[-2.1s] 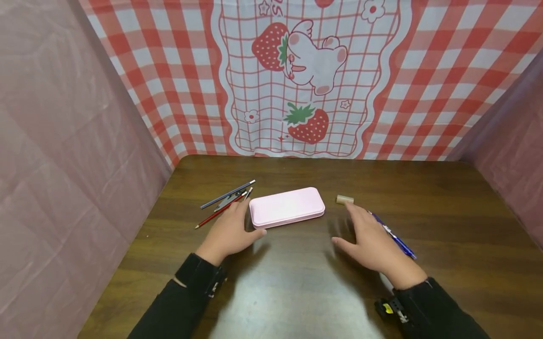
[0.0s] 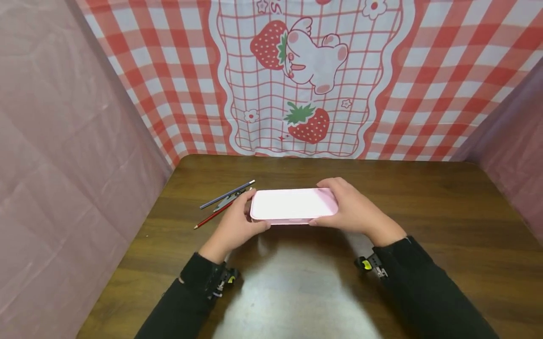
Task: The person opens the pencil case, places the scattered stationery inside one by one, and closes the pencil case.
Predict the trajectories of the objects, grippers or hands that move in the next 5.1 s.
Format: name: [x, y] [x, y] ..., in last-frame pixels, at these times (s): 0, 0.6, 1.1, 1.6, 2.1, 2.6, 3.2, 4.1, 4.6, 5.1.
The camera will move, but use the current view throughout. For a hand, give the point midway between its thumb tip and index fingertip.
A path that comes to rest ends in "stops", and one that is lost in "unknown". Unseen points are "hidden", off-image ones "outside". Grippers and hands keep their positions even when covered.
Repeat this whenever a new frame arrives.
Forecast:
pink pencil case: [294, 205] [304, 222] [304, 229] [300, 227] [300, 232] [301, 234] [305, 234] [300, 234] stops
left hand: [268, 206] [275, 218] [282, 227] [279, 226] [280, 228] [282, 229] [288, 232] [285, 231] [280, 227] [281, 227]
right hand: [319, 204] [331, 222] [330, 229] [319, 231] [314, 239] [307, 240] [299, 243] [298, 240] [303, 234] [306, 236]

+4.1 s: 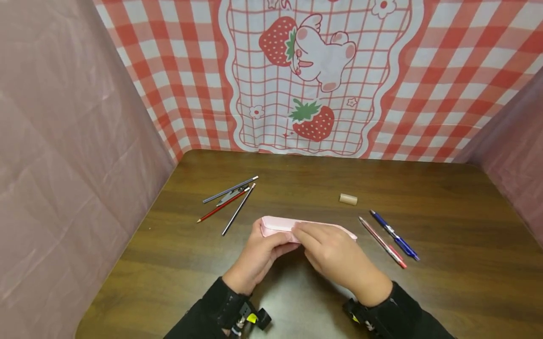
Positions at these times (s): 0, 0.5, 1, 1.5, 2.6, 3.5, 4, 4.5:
left hand: [290, 226] [284, 222] [285, 223] [282, 222] [284, 224] [280, 235] [278, 240] [276, 241]
right hand: [303, 235] [309, 229] [311, 231] [316, 225] [332, 221] [327, 236] stops

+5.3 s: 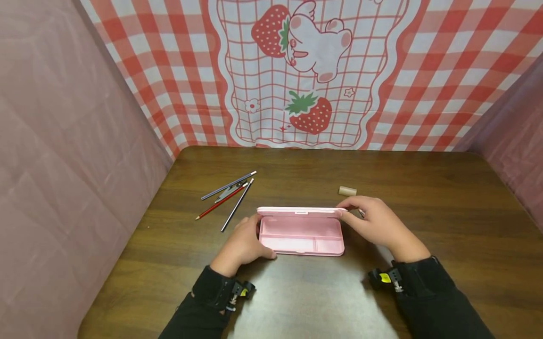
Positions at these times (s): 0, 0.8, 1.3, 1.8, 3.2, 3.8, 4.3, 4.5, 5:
right hand: [340, 212] [345, 194] [341, 199] [336, 212] [338, 217] [340, 218] [359, 211] [374, 215] [402, 223]

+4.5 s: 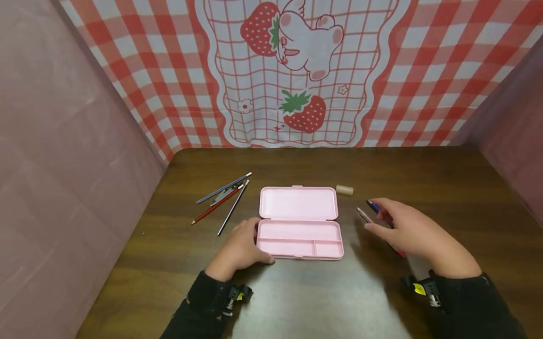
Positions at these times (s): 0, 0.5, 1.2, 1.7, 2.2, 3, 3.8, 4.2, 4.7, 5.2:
blue pen: [376, 208] [376, 208] [389, 218] [387, 207] [386, 206] [361, 195] [327, 196] [307, 207] [294, 216] [289, 223]
right hand: [370, 214] [399, 221] [393, 222] [391, 213] [388, 213] [364, 201] [330, 203] [312, 211] [302, 218] [298, 226]

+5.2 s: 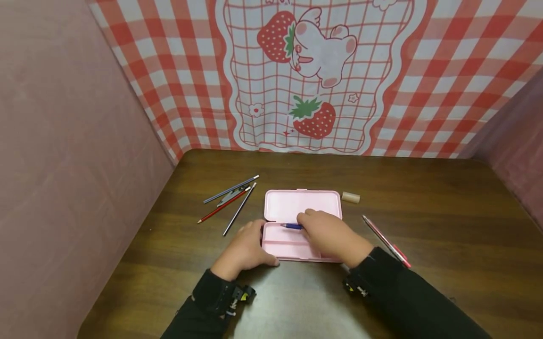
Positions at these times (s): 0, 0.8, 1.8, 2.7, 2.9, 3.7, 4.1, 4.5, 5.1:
blue pen: [297, 226] [297, 234] [309, 237] stops
red and clear pen: [387, 241] [387, 241] [387, 241] [387, 241] [387, 241] [379, 232] [377, 233] [377, 232] [373, 223]
right hand: [304, 230] [305, 237] [320, 229] [388, 217] [392, 222] [384, 237] [384, 239] [384, 239] [380, 230]

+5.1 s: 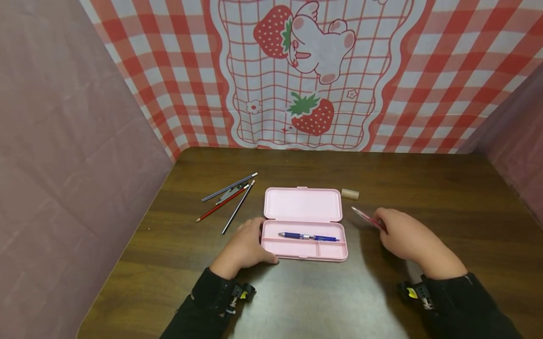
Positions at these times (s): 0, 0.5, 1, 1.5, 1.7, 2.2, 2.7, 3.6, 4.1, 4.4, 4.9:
red and clear pen: [372, 221] [352, 214] [325, 219] [300, 221] [299, 222] [300, 229] [299, 232] [302, 236] [307, 235] stops
right hand: [379, 227] [359, 219] [336, 226] [315, 231] [315, 230] [309, 233] [309, 235] [314, 239] [314, 236] [317, 226] [337, 203]

